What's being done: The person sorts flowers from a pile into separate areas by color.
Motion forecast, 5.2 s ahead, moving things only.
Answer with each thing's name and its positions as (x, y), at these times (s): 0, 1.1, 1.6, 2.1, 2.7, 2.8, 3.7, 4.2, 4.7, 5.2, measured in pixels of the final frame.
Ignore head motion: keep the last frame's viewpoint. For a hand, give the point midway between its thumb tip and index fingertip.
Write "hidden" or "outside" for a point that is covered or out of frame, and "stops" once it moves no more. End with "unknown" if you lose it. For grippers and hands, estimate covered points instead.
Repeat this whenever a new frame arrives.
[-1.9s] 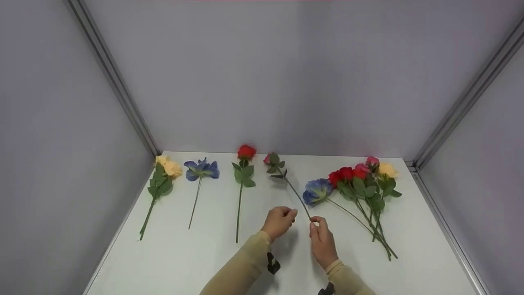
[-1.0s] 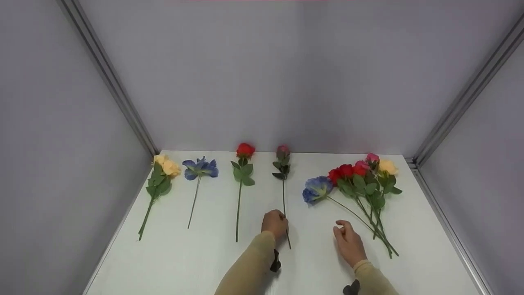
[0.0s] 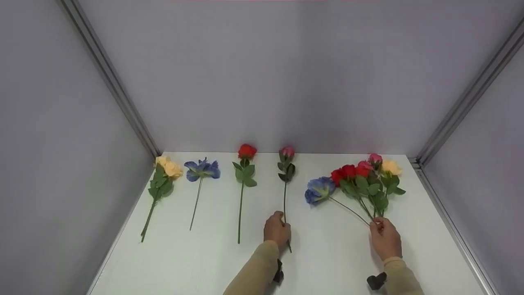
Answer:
blue iris: (328, 196) (328, 195) (327, 194) (326, 191) (326, 188) (326, 187) (332, 175) (340, 182) (312, 174) (228, 160)
left hand: (284, 219) (284, 218) (283, 220) (284, 218) (292, 214) (300, 217) (314, 230) (307, 232) (275, 221) (210, 209)
right hand: (372, 221) (364, 223) (362, 223) (354, 223) (339, 222) (334, 223) (315, 218) (318, 212) (344, 211) (375, 217)

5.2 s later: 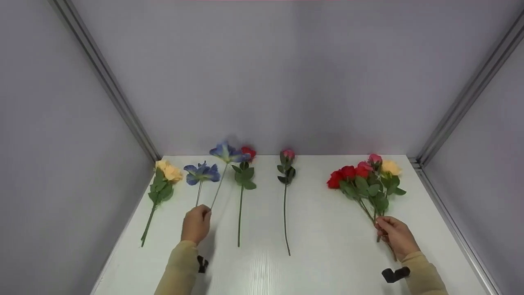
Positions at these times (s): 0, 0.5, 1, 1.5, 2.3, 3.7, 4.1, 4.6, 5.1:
blue iris: (227, 164) (201, 183) (204, 187) stops
large leafy red rose: (368, 199) (368, 199) (368, 199) (368, 199) (367, 199) (368, 180) (366, 183) (342, 191) (322, 190)
left hand: (209, 213) (186, 231) (187, 232) (193, 226) (190, 228) (250, 211) (275, 217) (315, 236) (305, 239)
right hand: (376, 219) (379, 222) (380, 223) (383, 225) (386, 232) (367, 203) (359, 207) (327, 218) (306, 223)

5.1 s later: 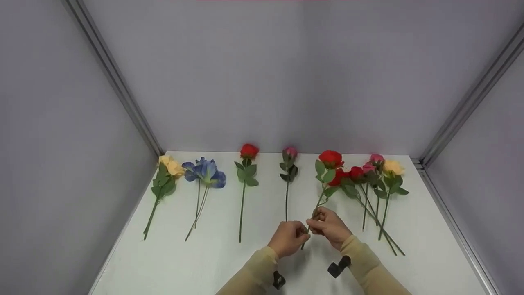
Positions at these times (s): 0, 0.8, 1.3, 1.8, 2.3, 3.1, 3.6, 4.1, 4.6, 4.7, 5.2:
large leafy red rose: (324, 188) (256, 171) (246, 183) (249, 187) stops
pink rosebud: (367, 186) (367, 186) (367, 186) (367, 186) (367, 186) (367, 186) (367, 186) (366, 186) (360, 181) (353, 175) (291, 184)
left hand: (307, 236) (250, 209) (239, 220) (240, 222) (240, 223) (240, 222) (239, 221) (238, 221) (251, 217) (259, 215) (300, 214)
right hand: (308, 220) (356, 219) (375, 222) (383, 226) (389, 227) (379, 224) (378, 222) (357, 219) (348, 212) (343, 210) (306, 225)

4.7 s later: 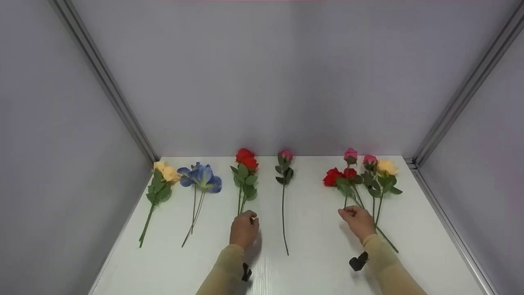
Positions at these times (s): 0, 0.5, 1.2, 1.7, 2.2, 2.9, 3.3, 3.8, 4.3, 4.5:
pink rosebud: (348, 175) (287, 186) (277, 185) (279, 191) stops
small red rose: (355, 188) (355, 188) (355, 188) (355, 188) (355, 188) (356, 189) (358, 188) (357, 182) (320, 186) (307, 186)
left hand: (256, 218) (297, 216) (290, 218) (283, 220) (283, 221) (282, 221) (282, 220) (295, 219) (325, 234) (322, 236)
right hand: (339, 211) (304, 227) (316, 238) (343, 233) (371, 223) (369, 227) (370, 226) (359, 215) (320, 214) (310, 213)

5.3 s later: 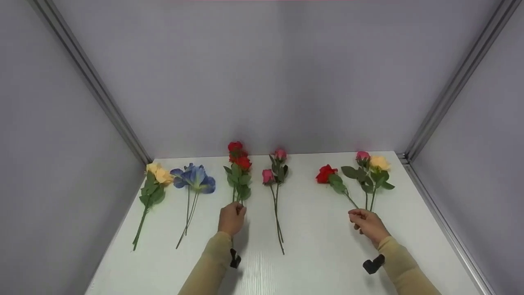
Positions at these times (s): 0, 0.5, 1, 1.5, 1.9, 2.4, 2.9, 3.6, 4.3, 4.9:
small red rose: (237, 168) (230, 182) stops
open red rose: (340, 187) (340, 187) (340, 187) (340, 187) (340, 187) (337, 189) (327, 187) (288, 179) (273, 171) (251, 159)
left hand: (244, 209) (234, 219) (234, 220) (234, 219) (234, 218) (243, 212) (277, 216) (310, 220) (293, 215) (251, 202)
right hand: (348, 214) (369, 217) (379, 226) (375, 232) (372, 235) (355, 235) (335, 222) (306, 226) (301, 231) (347, 221)

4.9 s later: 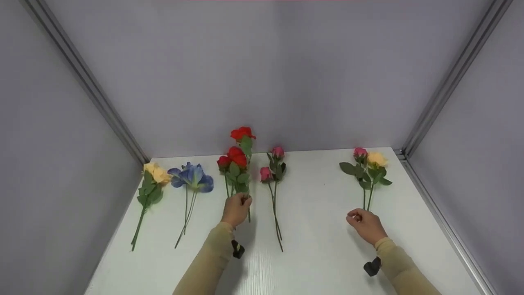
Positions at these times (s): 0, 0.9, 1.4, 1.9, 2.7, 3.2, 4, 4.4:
open red rose: (248, 157) (230, 175) stops
short-stemmed pink rose: (360, 171) (360, 171) (360, 171) (360, 171) (359, 172) (350, 175) (296, 170) (282, 168)
left hand: (249, 201) (228, 210) (232, 213) (231, 211) (232, 208) (245, 202) (300, 209) (298, 211)
right hand: (346, 217) (368, 219) (365, 216) (359, 213) (364, 216) (352, 212) (308, 217) (299, 223)

